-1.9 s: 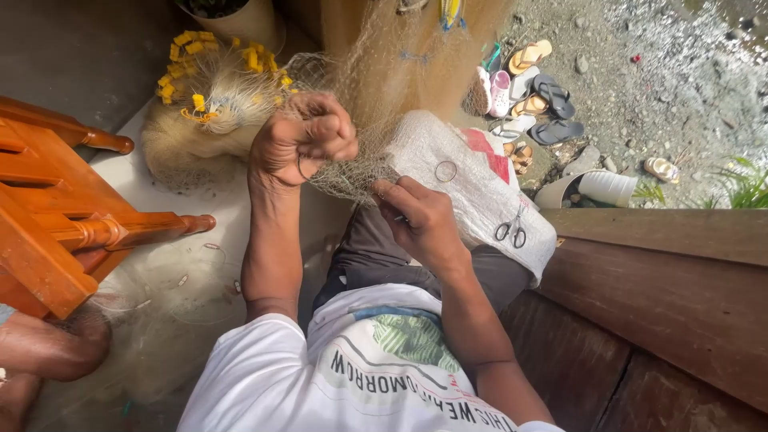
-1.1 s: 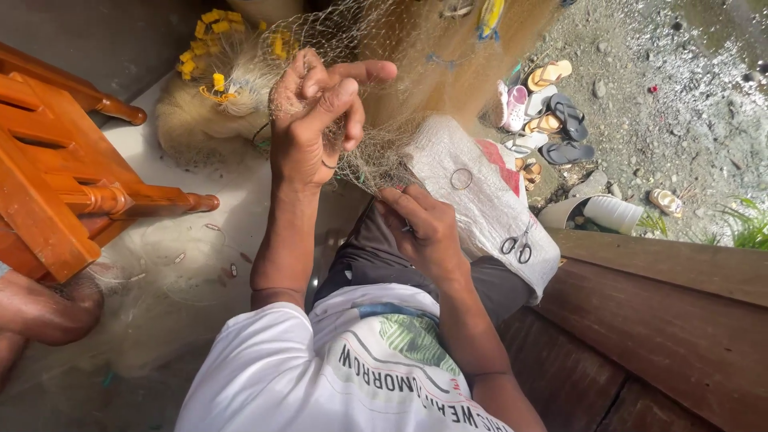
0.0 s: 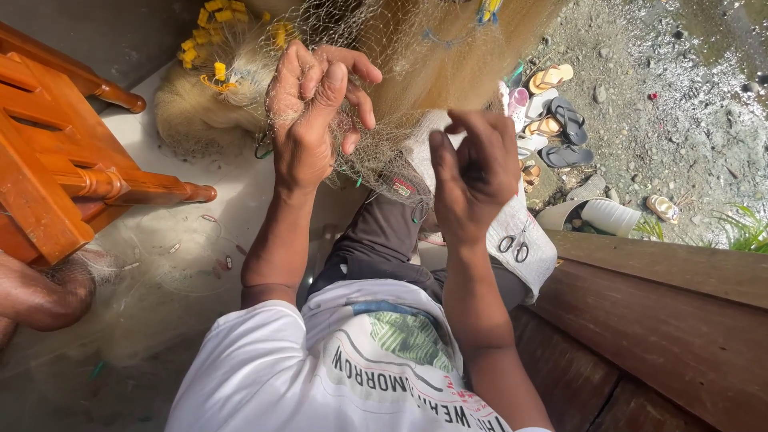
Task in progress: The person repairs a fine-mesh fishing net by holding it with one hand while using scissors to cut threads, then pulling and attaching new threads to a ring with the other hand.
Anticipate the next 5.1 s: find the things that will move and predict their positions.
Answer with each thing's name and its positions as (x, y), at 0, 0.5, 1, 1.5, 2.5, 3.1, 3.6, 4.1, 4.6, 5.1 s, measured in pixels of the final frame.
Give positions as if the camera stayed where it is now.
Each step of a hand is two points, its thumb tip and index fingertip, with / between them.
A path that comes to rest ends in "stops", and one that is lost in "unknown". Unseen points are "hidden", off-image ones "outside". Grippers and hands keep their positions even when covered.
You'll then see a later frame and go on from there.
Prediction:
fine-mesh fishing net: (390, 60) (369, 77) (374, 87) (371, 93) (375, 101) (377, 99) (381, 119) (447, 98) (418, 78) (420, 48)
black netting needle: (474, 172) (429, 129) (429, 155) (420, 159) (424, 184) (427, 185) (461, 203) (478, 212) (451, 179) (389, 104)
left hand: (342, 72)/(315, 89) (321, 71)/(304, 88) (320, 83)/(306, 98) (319, 84)/(314, 95) (320, 90)/(317, 100) (340, 87)/(316, 97) (343, 77)/(325, 84) (383, 93)/(360, 92) (368, 93)/(337, 94) (379, 108)/(336, 94)
right hand: (434, 132)/(451, 111) (392, 86)/(395, 80) (399, 110)/(405, 108) (385, 124)/(390, 125) (387, 151)/(390, 145) (391, 153)/(394, 147) (472, 178)/(469, 162) (502, 190)/(496, 179) (480, 270)/(488, 239) (386, 121)/(397, 108)

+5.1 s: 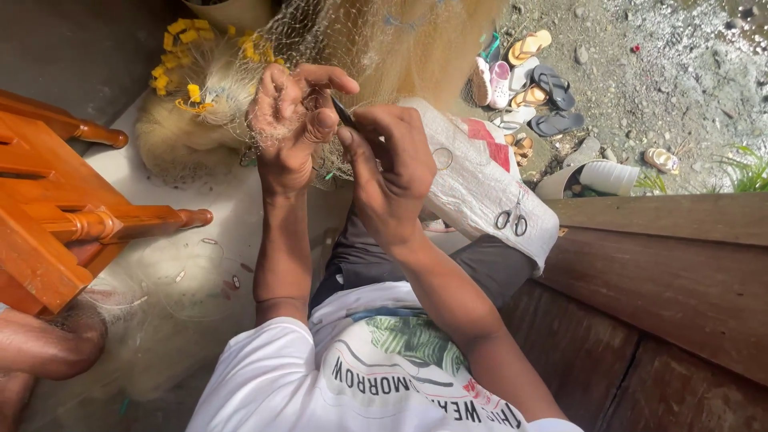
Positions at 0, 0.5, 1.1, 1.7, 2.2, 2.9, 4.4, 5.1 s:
fine-mesh fishing net: (366, 54) (355, 63) (331, 52) (343, 52) (345, 50) (331, 55) (342, 55) (347, 50)
small black-handled scissors: (512, 218) (511, 220) (509, 222) (518, 217) (549, 165) (439, 73) (439, 85) (529, 223)
black netting needle: (344, 115) (312, 153) (314, 160) (331, 165) (330, 170) (326, 172) (333, 173) (331, 161)
left hand: (335, 121)/(291, 112) (297, 101)/(263, 108) (296, 112)/(267, 112) (319, 125)/(288, 126) (325, 131)/(286, 124) (327, 135)/(289, 131) (337, 138)/(294, 132) (328, 124)/(289, 124)
right hand: (345, 132)/(352, 118) (491, 198)/(497, 188) (500, 229)/(510, 219) (514, 224)/(526, 215) (541, 160)/(570, 137) (437, 62)/(429, 68) (435, 80)/(422, 83) (524, 234)/(531, 216)

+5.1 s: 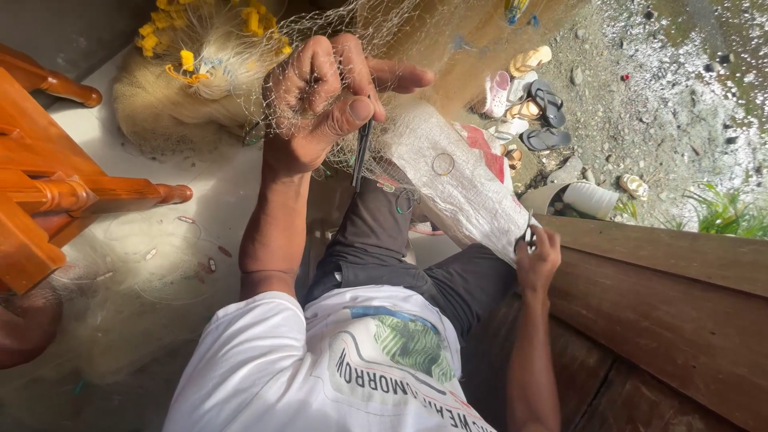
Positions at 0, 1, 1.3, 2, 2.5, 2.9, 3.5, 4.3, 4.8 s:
fine-mesh fishing net: (396, 34) (398, 28) (392, 29) (393, 29) (389, 31) (396, 34) (390, 44) (391, 52) (404, 36)
small black-handled scissors: (529, 233) (471, 77) (478, 81) (463, 75) (460, 79) (461, 80) (518, 235) (508, 225) (508, 225)
black netting needle: (362, 150) (360, 161) (358, 162) (358, 160) (357, 161) (358, 160) (330, 134) (360, 146) (398, 158)
left hand: (366, 110)/(323, 106) (366, 117)/(325, 110) (364, 119)/(323, 112) (368, 116)/(323, 108) (364, 119)/(323, 110) (368, 119)/(324, 110) (331, 75)/(317, 71) (359, 101)/(329, 106) (364, 103)/(337, 110)
right hand: (523, 243)/(531, 226) (467, 66)/(474, 67) (480, 71)/(484, 75) (461, 64)/(461, 65) (455, 70)/(457, 71) (460, 70)/(456, 77) (513, 244)/(521, 231) (485, 222)/(496, 206) (384, 167)/(388, 143)

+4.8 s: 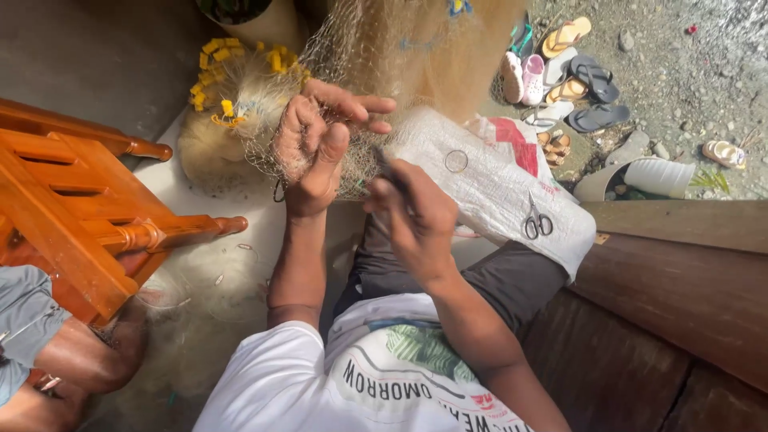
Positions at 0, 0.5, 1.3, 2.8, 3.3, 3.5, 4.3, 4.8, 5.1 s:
fine-mesh fishing net: (372, 66) (354, 69) (356, 60) (340, 75) (337, 74) (336, 76) (349, 74) (350, 76) (354, 78)
black netting needle: (391, 175) (464, 166) (422, 130) (417, 129) (410, 127) (409, 126) (411, 129) (409, 142) (408, 146)
left hand: (343, 132)/(322, 141) (305, 102)/(293, 116) (325, 107)/(297, 122) (308, 116)/(284, 132) (312, 116)/(286, 130) (307, 116)/(285, 130) (315, 114)/(289, 129) (314, 113)/(289, 129) (315, 102)/(290, 109)
right hand: (380, 185)/(380, 163) (423, 160)/(419, 146) (373, 119)/(373, 119) (376, 108)/(374, 104) (367, 109)/(365, 104) (366, 108)/(364, 103) (371, 113)/(366, 111) (367, 126)/(365, 122) (364, 128)/(362, 125)

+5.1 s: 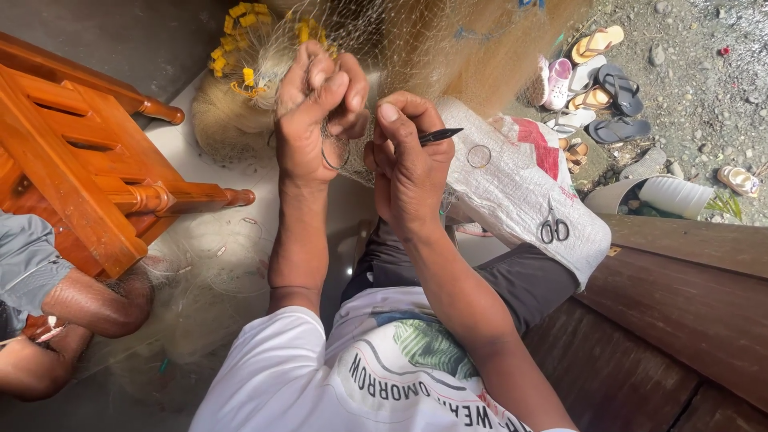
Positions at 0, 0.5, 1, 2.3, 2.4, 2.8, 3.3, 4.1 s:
fine-mesh fishing net: (386, 58) (413, 39) (384, 48) (352, 59) (360, 49) (360, 184) (347, 57) (378, 59)
black netting needle: (434, 136) (446, 132) (439, 144) (375, 63) (424, 102) (101, 168) (420, 34) hidden
left hand: (343, 79)/(316, 84) (349, 61)/(402, 55) (383, 94)/(390, 85) (383, 114)/(389, 101) (382, 111)/(389, 106) (378, 111)/(391, 83) (380, 119)/(387, 112) (414, 130)/(412, 116)
right hand: (391, 112)/(389, 109) (404, 106)/(402, 104) (403, 117)/(400, 104) (395, 97)/(338, 81) (404, 82)/(339, 60) (332, 76)/(273, 63) (441, 44)/(396, 52) (453, 25)/(420, 110)

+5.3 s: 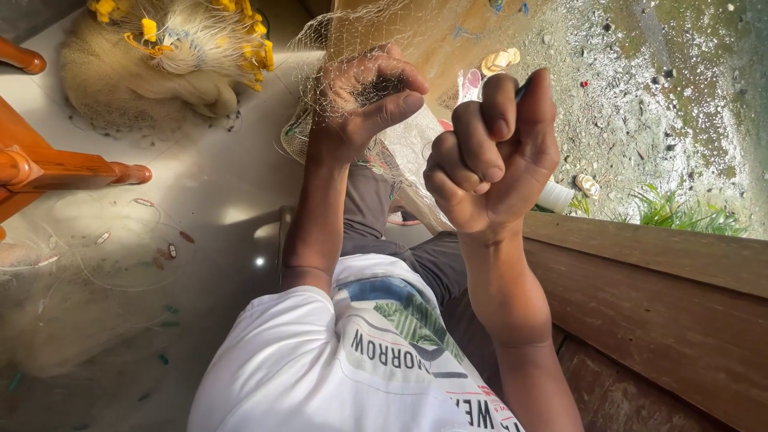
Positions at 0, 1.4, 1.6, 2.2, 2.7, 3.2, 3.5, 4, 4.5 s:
fine-mesh fishing net: (396, 34) (372, 39) (366, 42) (324, 88) (318, 90) (312, 92) (305, 93) (300, 94) (302, 88)
black netting needle: (521, 91) (525, 140) (524, 157) (523, 187) (522, 206) (537, 223) (540, 226) (543, 230) (545, 233)
left hand: (421, 105)/(418, 96) (393, 103)/(400, 97) (389, 102)/(397, 97) (387, 95)/(392, 86) (378, 92)/(385, 81) (377, 87)/(379, 73) (371, 88)/(373, 73) (364, 86)/(365, 70) (362, 87)/(365, 75)
right hand: (542, 77)/(513, 137) (545, 131)/(506, 171) (564, 186)/(545, 194) (525, 173)/(521, 163) (493, 194)/(494, 185) (511, 213)/(514, 207) (515, 218)/(520, 210) (519, 224)/(524, 218) (521, 227)/(525, 222)

